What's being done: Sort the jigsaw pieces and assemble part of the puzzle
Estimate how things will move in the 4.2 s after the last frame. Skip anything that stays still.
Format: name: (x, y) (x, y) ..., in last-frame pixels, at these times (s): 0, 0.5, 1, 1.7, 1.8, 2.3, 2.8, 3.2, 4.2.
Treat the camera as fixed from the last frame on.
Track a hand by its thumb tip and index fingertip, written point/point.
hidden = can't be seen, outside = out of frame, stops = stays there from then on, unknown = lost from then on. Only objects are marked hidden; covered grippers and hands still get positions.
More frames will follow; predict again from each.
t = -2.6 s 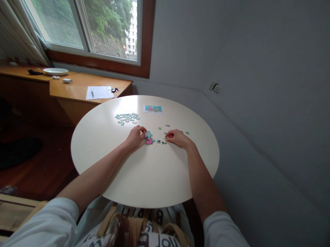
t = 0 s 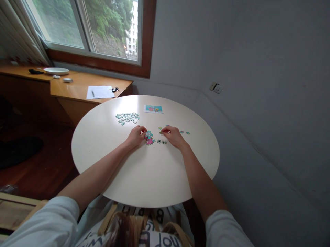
small green jigsaw piece: (161, 132) (161, 135) (161, 135) (157, 136) (156, 138) (153, 140) stops
right hand: (163, 133)/(161, 133) (163, 135)/(161, 135) (163, 136)/(161, 136) (157, 137)/(155, 136) (156, 138)/(154, 138) (153, 142)/(153, 142) (154, 143)/(152, 144) stops

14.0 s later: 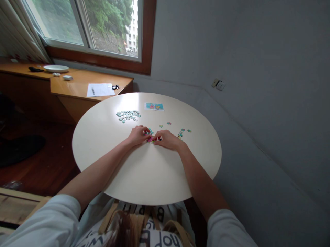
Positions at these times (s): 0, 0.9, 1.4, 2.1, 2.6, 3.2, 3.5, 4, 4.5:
left hand: (150, 135)/(149, 133) (153, 139)/(153, 134) (153, 140)/(154, 135) (153, 140)/(154, 135) (153, 139)/(154, 135) (155, 141)/(154, 131) (152, 138)/(152, 132) stops
right hand: (154, 143)/(151, 141) (155, 142)/(154, 141) (155, 142)/(156, 142) (156, 140)/(157, 141) (156, 134)/(158, 135) (160, 136)/(160, 137) (159, 140)/(159, 139) (161, 138)/(159, 138) (161, 137)/(159, 136)

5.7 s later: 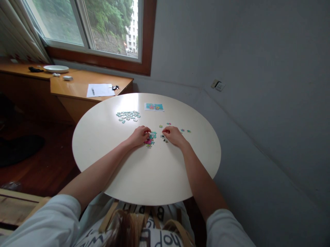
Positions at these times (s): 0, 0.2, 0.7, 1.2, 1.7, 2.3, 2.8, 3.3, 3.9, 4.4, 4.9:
right hand: (164, 133)/(161, 134) (167, 130)/(165, 131) (181, 131)/(179, 131) (183, 132)/(182, 132) (180, 133)/(180, 133) (179, 134)/(181, 133) (178, 131)/(178, 129) (170, 129)/(171, 129) (169, 130)/(169, 130) (167, 129)/(163, 130) (162, 133)/(162, 132)

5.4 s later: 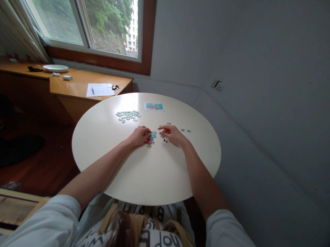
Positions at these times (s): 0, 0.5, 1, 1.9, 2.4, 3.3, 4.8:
dark patterned jigsaw piece: (160, 133) (159, 135) (157, 136) (152, 141) stops
left hand: (149, 134)/(151, 134) (149, 134)/(151, 134) (149, 134)/(151, 134) (148, 134)/(151, 135) (149, 139)/(152, 135) (148, 144)/(153, 136) (149, 144)/(153, 136)
right hand: (160, 134)/(158, 132) (159, 136)/(157, 135) (158, 137)/(155, 136) (153, 146)/(153, 143) (152, 146)/(151, 144) (152, 146)/(150, 145) (152, 146)/(153, 145)

